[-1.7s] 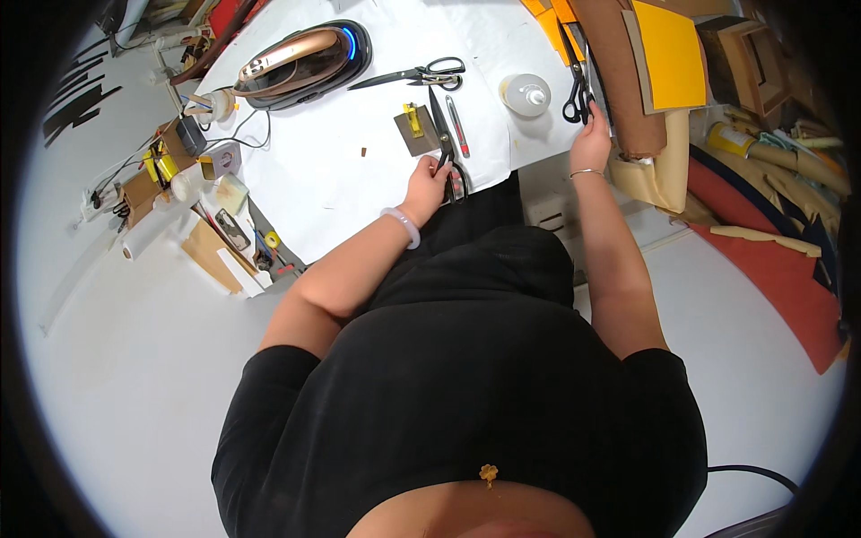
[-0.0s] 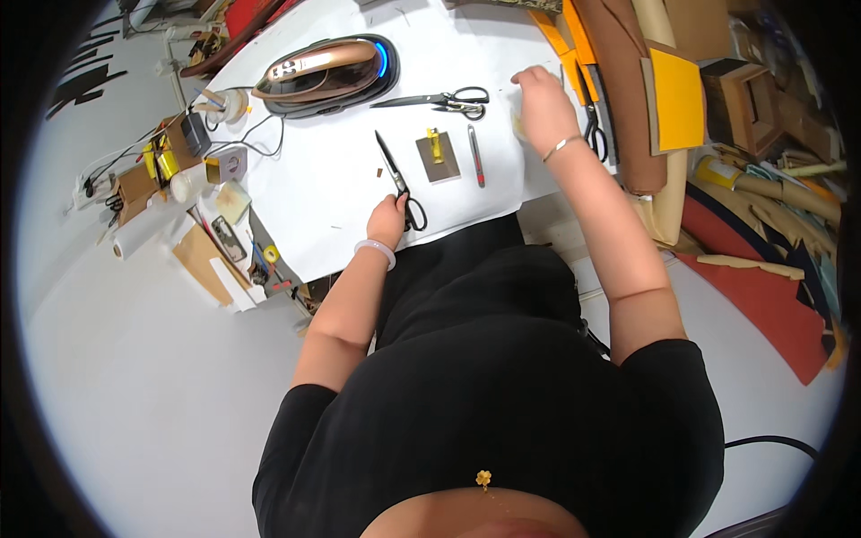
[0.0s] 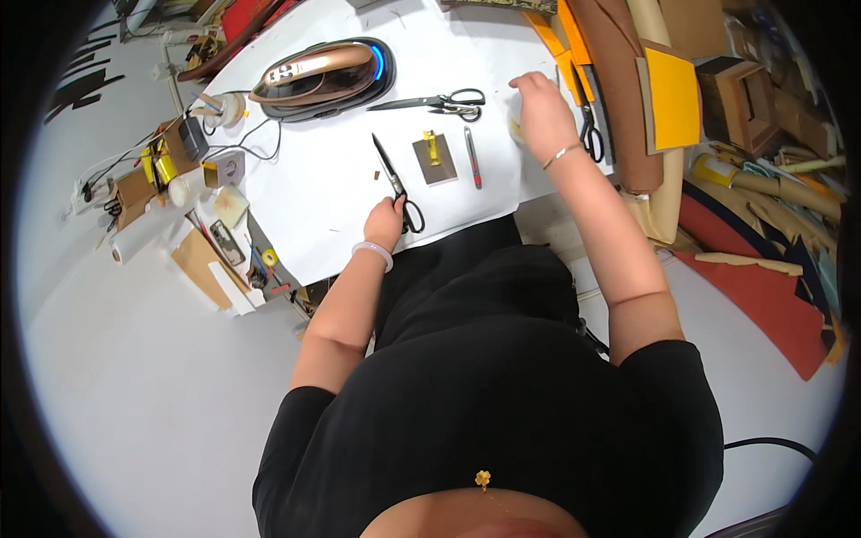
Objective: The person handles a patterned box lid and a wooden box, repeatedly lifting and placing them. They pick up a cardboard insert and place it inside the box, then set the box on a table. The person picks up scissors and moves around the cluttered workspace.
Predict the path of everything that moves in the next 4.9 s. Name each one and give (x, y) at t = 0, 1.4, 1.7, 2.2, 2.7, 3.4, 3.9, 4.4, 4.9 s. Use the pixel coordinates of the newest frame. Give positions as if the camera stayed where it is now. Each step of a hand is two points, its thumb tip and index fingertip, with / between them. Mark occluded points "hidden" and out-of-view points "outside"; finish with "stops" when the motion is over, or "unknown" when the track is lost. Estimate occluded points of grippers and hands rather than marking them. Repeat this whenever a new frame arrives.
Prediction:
long slim black shears: (435, 102) (470, 89) (504, 138) (666, 369) (709, 327) (808, 244) (812, 190) hidden hidden
large all-black shears: (588, 121) (581, 122) (609, 192) (664, 353) (714, 333) (812, 247) (815, 191) hidden hidden
left hand: (402, 199)/(393, 211) (457, 81)/(478, 71) (485, 246)/(502, 250) (599, 398)/(611, 412) (691, 332)/(709, 339) (771, 173)/(775, 169) (788, 140)/(785, 136) (774, 98)/(771, 97) unknown
right hand: (529, 98)/(516, 85) (573, 152)/(584, 143) (594, 205)/(589, 198) (631, 369)/(622, 343) (705, 331)/(696, 331) (805, 251)/(799, 249) (812, 189)/(809, 189) unknown

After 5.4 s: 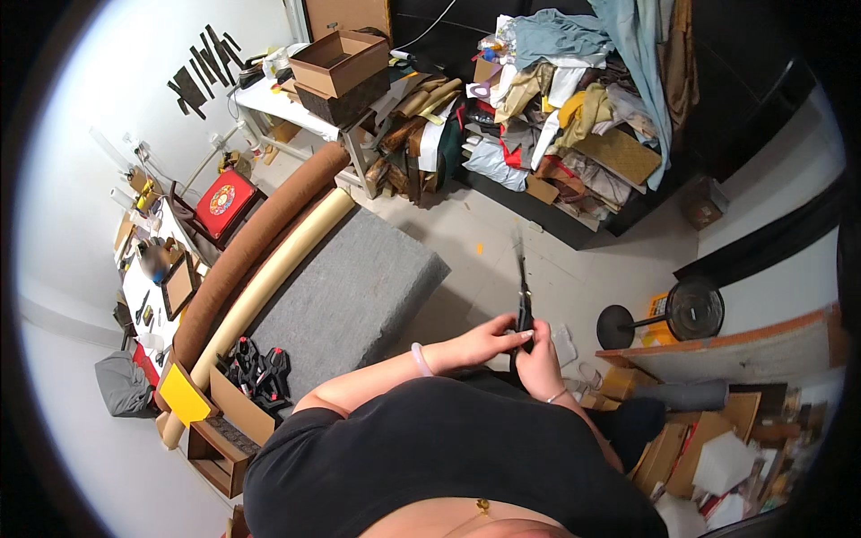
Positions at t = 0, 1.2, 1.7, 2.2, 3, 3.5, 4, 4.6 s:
long slim black shears: (522, 307) (493, 92) (438, 63) (405, 88) hidden hidden hidden hidden
large all-black shears: (527, 307) (496, 91) (440, 62) (407, 87) hidden hidden hidden hidden
left hand: (526, 336)/(531, 325) (483, 129)/(467, 130) (399, 146)/(387, 154) (369, 179)/(364, 189) (387, 191)/(390, 202) (444, 215)/(450, 222) (577, 250)/(578, 244) (572, 296)/(572, 296)
right hand: (516, 341)/(530, 323) (501, 101)/(504, 99) (436, 70)/(441, 66) (406, 94)/(416, 89) (385, 91)/(390, 83) (402, 92)/(403, 93) (400, 166)/(402, 164) (391, 264)/(392, 257)

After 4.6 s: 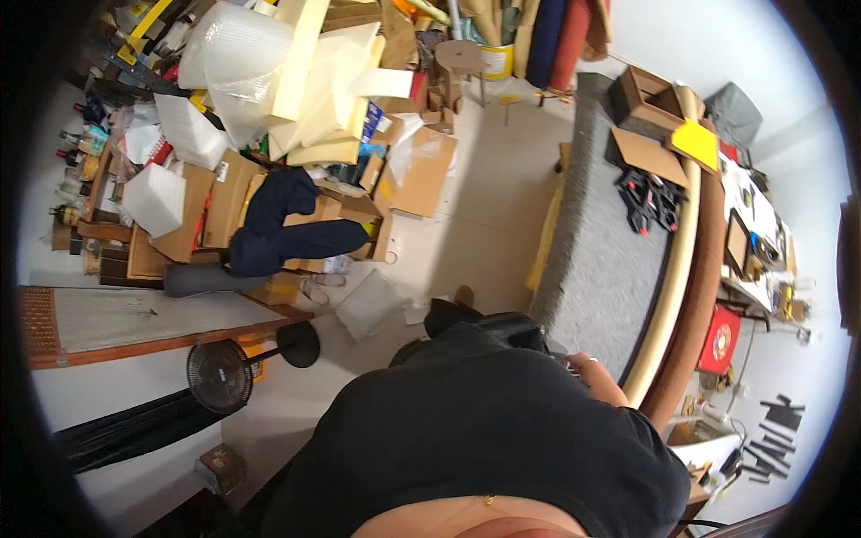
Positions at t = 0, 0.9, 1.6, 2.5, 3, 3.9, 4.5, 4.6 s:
stack of yellow, brown and cardboard sheets: (694, 143) (694, 143) (694, 143) (666, 174) (656, 164) (735, 129) (766, 218) (749, 234)
left hand: (368, 379)/(366, 379) (484, 56)/(480, 53) (512, 12)/(509, 13) (620, 17)/(616, 18) (632, 29)/(628, 28) (753, 105)/(757, 111) (779, 178)/(777, 185) (770, 196)/(767, 202)
right hand: (563, 356)/(564, 363) (613, 211)/(614, 219) (648, 69)/(652, 77) (691, 181)/(689, 202) (691, 162)/(690, 172) (764, 104)/(767, 109) (749, 147)/(746, 151) (738, 146)/(736, 150)

